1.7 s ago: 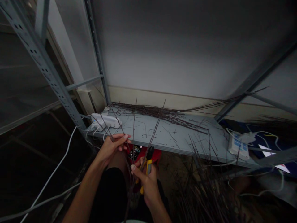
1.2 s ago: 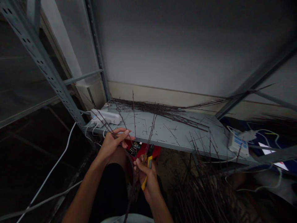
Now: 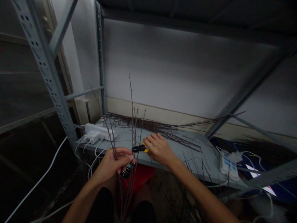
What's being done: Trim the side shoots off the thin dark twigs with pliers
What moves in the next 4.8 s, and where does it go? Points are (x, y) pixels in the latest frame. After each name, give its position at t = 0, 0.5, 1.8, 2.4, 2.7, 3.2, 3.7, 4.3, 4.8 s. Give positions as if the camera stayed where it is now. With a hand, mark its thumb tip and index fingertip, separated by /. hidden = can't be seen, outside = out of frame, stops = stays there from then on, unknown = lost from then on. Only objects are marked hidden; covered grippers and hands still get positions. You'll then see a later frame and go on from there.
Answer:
yellow-handled pliers: (144, 148) (154, 134) (148, 127) (161, 104) (166, 94) (170, 84) (166, 88) (139, 169) (143, 187)
thin dark branched twig: (128, 158) (125, 155) (125, 138) hidden hidden hidden hidden (125, 157) (132, 168)
left hand: (134, 157)/(134, 156) (131, 155)/(131, 155) (132, 145)/(131, 148) unknown
right hand: (148, 147)/(145, 144) (141, 138)/(144, 137) (148, 134)/(151, 125) (152, 113)/(159, 111) (156, 103)/(162, 102) (161, 94)/(167, 94) (163, 90)/(167, 93) (128, 169)/(130, 166) (128, 188)/(133, 180)

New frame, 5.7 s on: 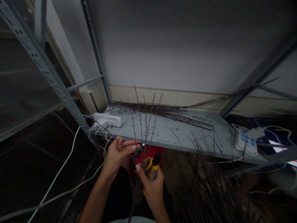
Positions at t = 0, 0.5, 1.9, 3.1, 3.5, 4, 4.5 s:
yellow-handled pliers: (155, 167) (154, 166) (158, 122) (147, 94) (152, 91) (154, 86) (160, 68)
thin dark branched twig: (142, 152) (141, 145) (133, 133) (133, 121) (132, 111) (130, 106) (126, 104)
left hand: (135, 146)/(122, 145) (136, 135)/(124, 137) (134, 126)/(133, 117) (135, 122)/(137, 116) (135, 106)/(138, 109) (134, 108)/(137, 112) (131, 109)/(133, 112)
right hand: (139, 167)/(144, 162) (139, 167)/(143, 163) (156, 123)/(153, 117) (133, 100)/(137, 100) (141, 96)/(144, 94) (162, 86)/(156, 79) (164, 77)/(166, 66)

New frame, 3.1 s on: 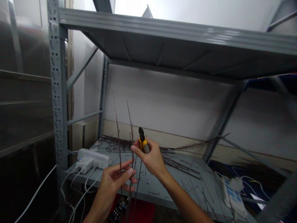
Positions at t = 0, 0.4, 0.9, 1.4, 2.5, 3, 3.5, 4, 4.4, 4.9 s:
yellow-handled pliers: (144, 142) (148, 141) (149, 136) (154, 125) (166, 114) (163, 114) (164, 115) (154, 129) (148, 135) (143, 137)
thin dark branched twig: (130, 167) (130, 156) (129, 151) (125, 149) (124, 150) (126, 150) (132, 153) (130, 154) (130, 154) (127, 156)
left hand: (132, 169)/(133, 161) (134, 153)/(135, 154) (133, 154)/(134, 157) (129, 154)/(130, 156) (129, 158)/(128, 158) (130, 159)/(129, 159) (137, 161)/(134, 160) (134, 158)/(131, 159) (133, 159)/(131, 160) (129, 162)/(129, 164)
right hand: (133, 147)/(135, 146) (139, 144)/(142, 142) (155, 137)/(151, 131) (156, 131)/(158, 125) (159, 123)/(167, 119) (155, 124)/(163, 120) (160, 118)/(164, 121) (153, 134)/(158, 129) (149, 143)/(152, 134) (148, 136)/(148, 135)

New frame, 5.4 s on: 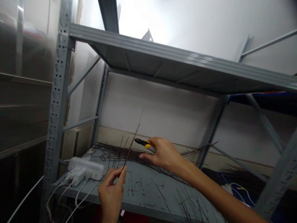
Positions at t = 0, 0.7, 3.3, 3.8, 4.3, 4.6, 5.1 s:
yellow-handled pliers: (146, 144) (148, 142) hidden hidden outside outside outside
thin dark branched twig: hidden hidden (161, 143) (161, 101) (174, 156) (190, 190) (289, 204)
thin dark branched twig: hidden hidden (161, 144) (157, 111) (167, 175) (180, 198) outside
left hand: (128, 169)/(126, 170) (131, 171)/(128, 171) (171, 141)/(168, 141) (173, 90)/(171, 89) (197, 169)/(192, 167) (209, 205)/(207, 203) (296, 215)/(275, 201)
right hand: (141, 156)/(149, 149) (144, 145)/(149, 146) unknown

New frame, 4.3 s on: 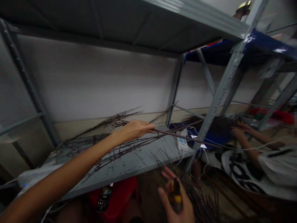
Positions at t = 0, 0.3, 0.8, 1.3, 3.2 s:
yellow-handled pliers: (177, 195) (173, 170) (271, 200) (262, 214) hidden
thin dark branched twig: (135, 129) (151, 151) (207, 137) (154, 119) (127, 157)
thin dark branched twig: (135, 146) (147, 157) (213, 143) hidden (137, 158)
left hand: (154, 133)/(152, 132) (164, 155)/(164, 154) (210, 145)/(200, 138) (149, 119)/(149, 119) (119, 133)/(117, 126)
right hand: (158, 190)/(163, 175) (165, 157)/(169, 156) (238, 177)/(236, 171) (267, 192)/(261, 193) unknown

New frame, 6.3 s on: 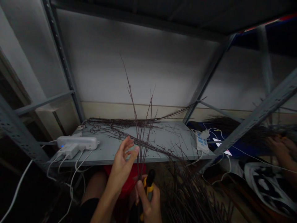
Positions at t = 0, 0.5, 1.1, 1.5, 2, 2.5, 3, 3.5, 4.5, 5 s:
yellow-handled pliers: (149, 188) (154, 162) (145, 149) (137, 159) (152, 125) (156, 124) (160, 128) (163, 121) (164, 112) (161, 111)
thin dark branched twig: (141, 152) (130, 153) (120, 155) (120, 147) (122, 146) (124, 144) (136, 135) (124, 131) (119, 133) (116, 134)
left hand: (137, 149)/(133, 139) (136, 154)/(138, 153) (115, 155)/(120, 152) (128, 161)/(125, 157) unknown
right hand: (139, 184)/(137, 181) (146, 159)/(145, 157) (136, 148)/(137, 146) (129, 160)/(131, 156) (144, 125)/(145, 126) (150, 120)/(148, 125) (152, 125)/(150, 126) (159, 121)/(158, 120) (161, 115)/(161, 116) (159, 114)/(158, 116)

